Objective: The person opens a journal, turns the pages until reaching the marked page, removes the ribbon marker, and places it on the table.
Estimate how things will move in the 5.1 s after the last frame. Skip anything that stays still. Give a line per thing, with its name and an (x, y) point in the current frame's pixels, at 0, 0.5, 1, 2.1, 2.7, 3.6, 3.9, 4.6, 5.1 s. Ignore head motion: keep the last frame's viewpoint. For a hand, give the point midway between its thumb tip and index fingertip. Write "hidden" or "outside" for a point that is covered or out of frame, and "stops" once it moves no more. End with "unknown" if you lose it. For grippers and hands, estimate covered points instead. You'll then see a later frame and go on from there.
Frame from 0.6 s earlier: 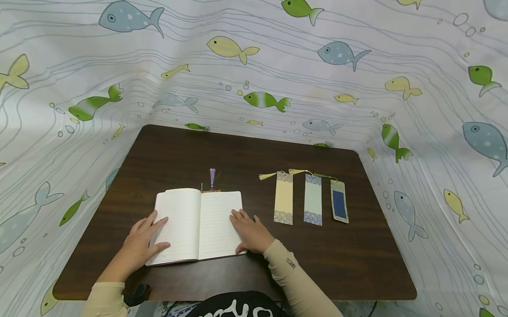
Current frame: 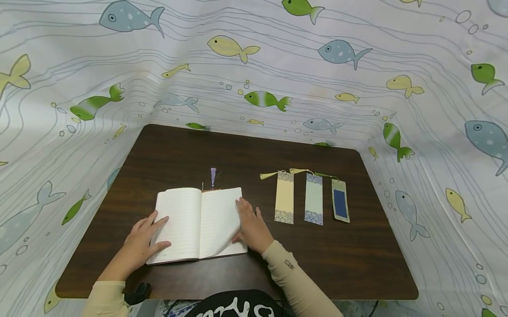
left hand: (163, 233) (162, 233) (155, 226) (163, 237) (163, 235) (163, 238) (163, 238) (153, 230) (157, 224)
right hand: (229, 223) (210, 226) (187, 258) (204, 245) (230, 237) (225, 224) (213, 230) (185, 259) (183, 259)

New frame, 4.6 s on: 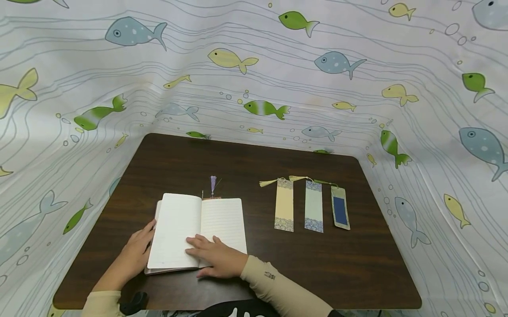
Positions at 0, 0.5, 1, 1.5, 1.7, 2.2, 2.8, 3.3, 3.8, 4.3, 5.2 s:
left hand: (154, 237) (157, 231) (162, 242) (163, 240) (163, 240) (163, 241) (162, 241) (159, 241) (152, 231) (166, 241) (166, 248)
right hand: (184, 267) (183, 267) (201, 254) (234, 242) (233, 242) (231, 237) (216, 232) (190, 264) (186, 271) (188, 267) (232, 245)

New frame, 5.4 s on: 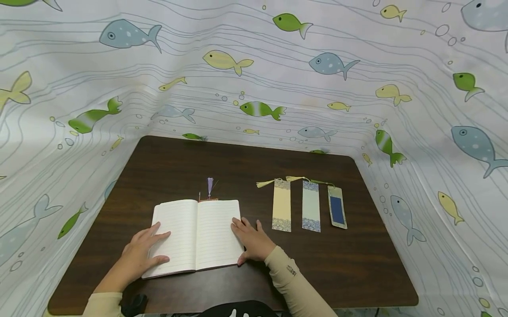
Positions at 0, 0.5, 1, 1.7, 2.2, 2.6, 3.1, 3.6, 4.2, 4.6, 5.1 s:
left hand: (163, 251) (163, 250) (163, 251) (151, 235) (146, 226) (162, 245) (161, 251) (161, 252) (161, 252) (161, 249) (144, 233)
right hand: (229, 246) (227, 242) (217, 233) (182, 273) (181, 276) (182, 273) (213, 250) (230, 245) (225, 230) (189, 252) (181, 270)

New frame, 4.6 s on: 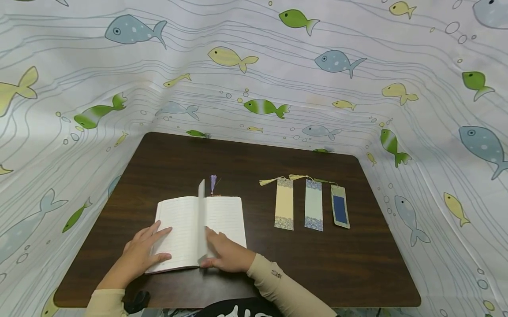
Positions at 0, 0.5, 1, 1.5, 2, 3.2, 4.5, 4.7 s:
left hand: (164, 245) (147, 228) (165, 241) (164, 244) (164, 245) (158, 239) (166, 247) (166, 247)
right hand: (193, 248) (184, 266) (186, 263) (212, 249) (231, 245) (185, 258) (227, 244) (228, 241)

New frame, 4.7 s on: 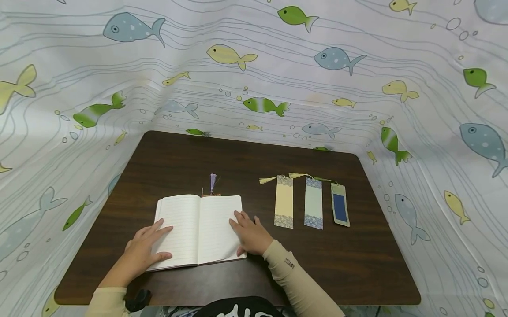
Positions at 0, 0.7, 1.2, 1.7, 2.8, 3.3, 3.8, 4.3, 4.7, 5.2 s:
red bookmark with purple tassel: (212, 194) (212, 194) (212, 194) (212, 194) (212, 194) (212, 194) (212, 194) (212, 222) (224, 220) (258, 210)
left hand: (165, 246) (165, 246) (153, 230) (165, 241) (164, 245) (161, 244) (150, 228) (160, 246) stops
right hand: (227, 239) (209, 229) (183, 260) (187, 258) (228, 231) (190, 247) (175, 263) (186, 246) (206, 237) (241, 225)

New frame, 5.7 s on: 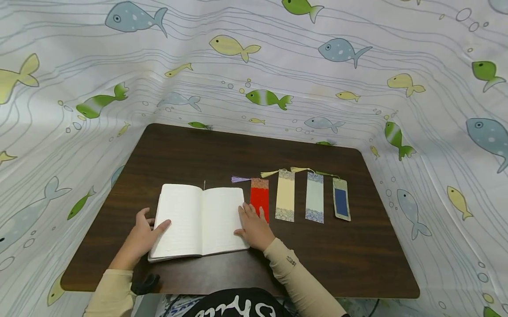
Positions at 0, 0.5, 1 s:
brown journal with lined pages: (202, 221) (213, 219) (228, 219)
left hand: (153, 216) (188, 196) (225, 229)
right hand: (232, 222) (235, 218) (244, 208)

